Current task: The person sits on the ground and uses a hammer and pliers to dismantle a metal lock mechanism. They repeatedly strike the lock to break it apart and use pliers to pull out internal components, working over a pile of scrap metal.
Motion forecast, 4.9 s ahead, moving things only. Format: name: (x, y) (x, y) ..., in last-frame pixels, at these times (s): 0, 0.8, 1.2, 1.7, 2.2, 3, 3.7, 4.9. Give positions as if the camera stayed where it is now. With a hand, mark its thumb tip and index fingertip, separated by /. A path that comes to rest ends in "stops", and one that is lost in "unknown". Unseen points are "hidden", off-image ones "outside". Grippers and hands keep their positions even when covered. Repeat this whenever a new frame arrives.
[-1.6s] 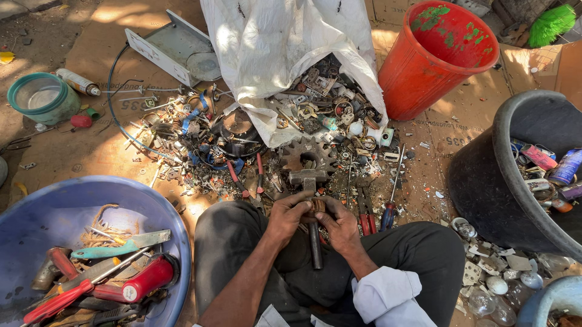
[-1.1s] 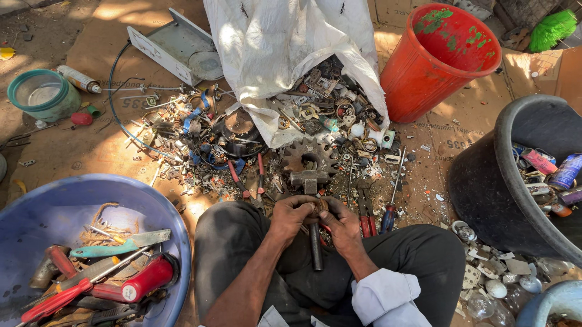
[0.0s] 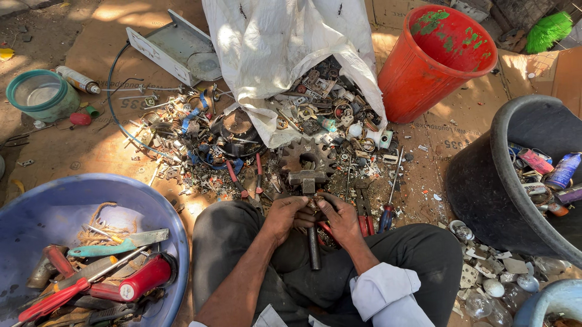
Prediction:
small metal lock mechanism: (314, 205) (291, 172) (285, 167) (287, 166) (287, 168) (289, 170) (308, 177) (278, 181)
metal hammer with dark handle: (312, 224) (309, 216) (327, 197) (318, 167) (320, 161) (326, 174) (316, 229) (315, 218)
left hand: (304, 198)/(311, 203) (293, 176)/(283, 164) (289, 176)/(281, 165) (294, 173)/(282, 163) (294, 174)/(285, 170) (295, 175)/(286, 172) (302, 181)/(311, 179) (270, 168)/(279, 166)
right hand: (320, 202)/(318, 195) (312, 202)/(312, 204) (318, 205)/(323, 204) (316, 179)/(324, 158) (323, 172)/(331, 151) (325, 182)/(335, 163) (316, 213)/(320, 205) (337, 206)/(345, 201)

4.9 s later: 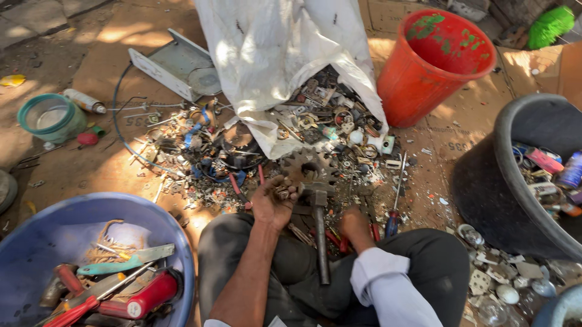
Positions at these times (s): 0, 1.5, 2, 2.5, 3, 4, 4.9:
small metal lock mechanism: (281, 193) (276, 191) (251, 185) (263, 185) (257, 184) (271, 187) (278, 192)
long thin metal prying tool: hidden (320, 257) (352, 223) (297, 213) (301, 223) stops
left hand: (273, 180)/(281, 178) (260, 174)/(275, 193) (239, 174)/(249, 179) (254, 170)/(260, 167) (251, 172)/(251, 167) (270, 176)/(273, 172) (280, 181)/(284, 178)
right hand: (342, 213)/(350, 209) (349, 299)/(349, 278) (360, 270)/(366, 254) (291, 231)/(293, 227) (303, 233)/(311, 232) (308, 237)/(313, 221) (311, 239)/(314, 220)

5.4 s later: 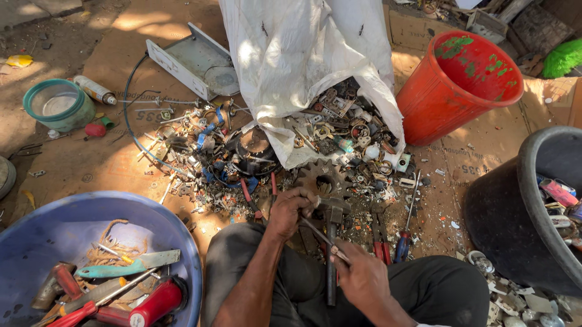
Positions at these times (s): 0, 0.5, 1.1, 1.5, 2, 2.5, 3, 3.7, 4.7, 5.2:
small metal lock mechanism: (301, 209) (303, 206) (304, 207) (304, 209) (303, 206) (292, 200) (292, 198) (296, 200) (295, 199) (291, 199)
long thin metal prying tool: (327, 243) (323, 241) (325, 237) (323, 240) (327, 237) (315, 233) (320, 230) (328, 230) (317, 229) (308, 231)
left hand: (305, 200)/(311, 198) (306, 199)/(311, 198) (303, 199)/(309, 197) (306, 202)/(311, 201) (301, 195)/(307, 191) (289, 192)/(293, 187) (285, 187)/(287, 182) (292, 187)/(297, 181) (295, 189)/(300, 184) (287, 192)/(291, 188)
right hand: (332, 257)/(335, 240) (326, 255)/(331, 245) (328, 252)/(333, 241) (333, 249)/(330, 254) (332, 252)/(335, 238) (321, 246)/(327, 237) (322, 247)/(328, 229) (334, 245)/(336, 226) (321, 244)/(326, 227) (310, 242)/(315, 223)

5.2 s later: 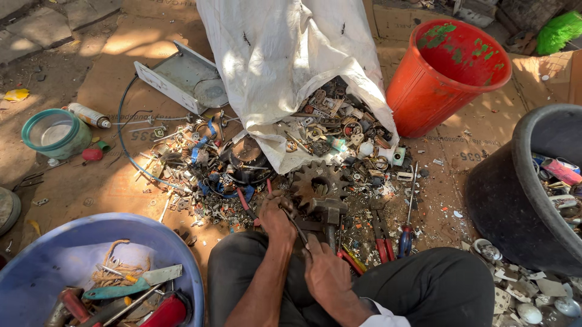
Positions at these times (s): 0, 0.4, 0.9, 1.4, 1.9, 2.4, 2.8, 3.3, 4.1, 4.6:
small metal lock mechanism: (286, 205) (292, 207) (297, 210) (305, 218) (308, 221) (303, 216) (315, 217) (310, 218) (314, 228) (322, 224)
long thin metal prying tool: (303, 236) (320, 234) (321, 235) (330, 232) (335, 232) (326, 231) (345, 223) (367, 204) (333, 226) (339, 224)
left hand: (281, 199)/(285, 194) (285, 196)/(290, 191) (276, 195)/(302, 191) (302, 193)/(316, 208) (303, 196)/(319, 217) (290, 192)/(314, 208) (302, 192)/(326, 203) (298, 190)/(322, 207) (304, 194)/(330, 202) (326, 205)/(329, 207)
right hand: (305, 247)/(309, 228) (329, 248)/(331, 232) (328, 251)/(331, 234) (342, 248)/(339, 228) (342, 242)/(341, 231) (336, 246)/(335, 230) (333, 229)/(336, 220) (352, 210)/(357, 215) (317, 236)/(322, 221) (326, 232)/(332, 220)

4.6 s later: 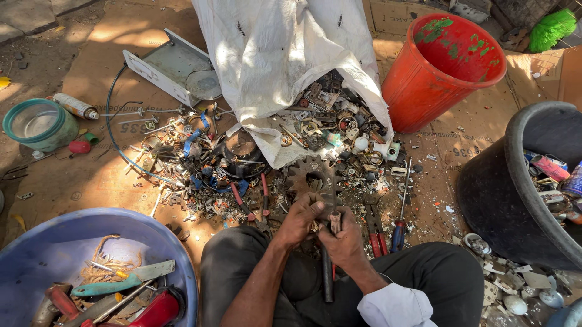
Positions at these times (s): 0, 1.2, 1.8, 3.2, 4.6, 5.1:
small metal lock mechanism: (318, 218) (329, 219) (336, 222) (328, 215) (313, 211) (321, 216)
long thin metal prying tool: (335, 218) (342, 222) (346, 224) (342, 220) (348, 179) (343, 219)
left hand: (322, 199)/(325, 201) (325, 217)/(324, 201) (330, 220)/(331, 211) (322, 212)/(331, 216) (305, 209)/(316, 192) (316, 213)/(325, 196)
right hand: (322, 226)/(328, 214) (332, 229)/(338, 210) (337, 232)/(340, 217) (334, 225)/(336, 213) (336, 182)/(343, 170) (327, 224)/(339, 208)

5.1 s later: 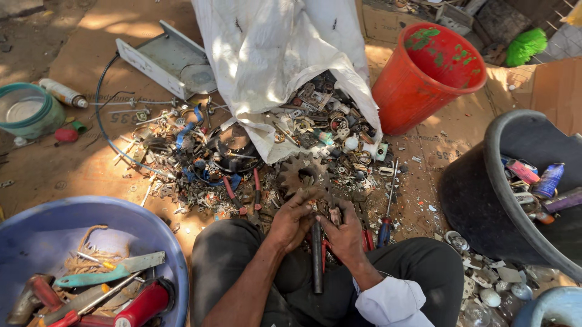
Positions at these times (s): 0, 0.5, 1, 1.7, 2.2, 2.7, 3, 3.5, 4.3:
small metal lock mechanism: (314, 210) (321, 225) (310, 218) (319, 213) (311, 211) (303, 218) (289, 206) stops
long thin metal prying tool: (335, 213) (339, 228) (341, 218) (338, 217) (341, 207) (324, 215) (317, 217) (312, 227) (310, 235)
left hand: (309, 206)/(318, 190) (314, 214)/(322, 214) (308, 202)/(313, 208) (315, 209)/(317, 205) (306, 198)/(317, 199) (281, 193)/(310, 206) (272, 181)/(294, 196) (269, 178)/(294, 196) (273, 179)/(294, 202)
right hand: (319, 217)/(331, 202) (326, 234)/(337, 215) (326, 225)/(336, 209) (326, 225)/(335, 210) (333, 217)/(334, 203) (310, 224)/(323, 213) (326, 234)/(326, 220) (323, 238)/(320, 233) (319, 243)/(321, 259)

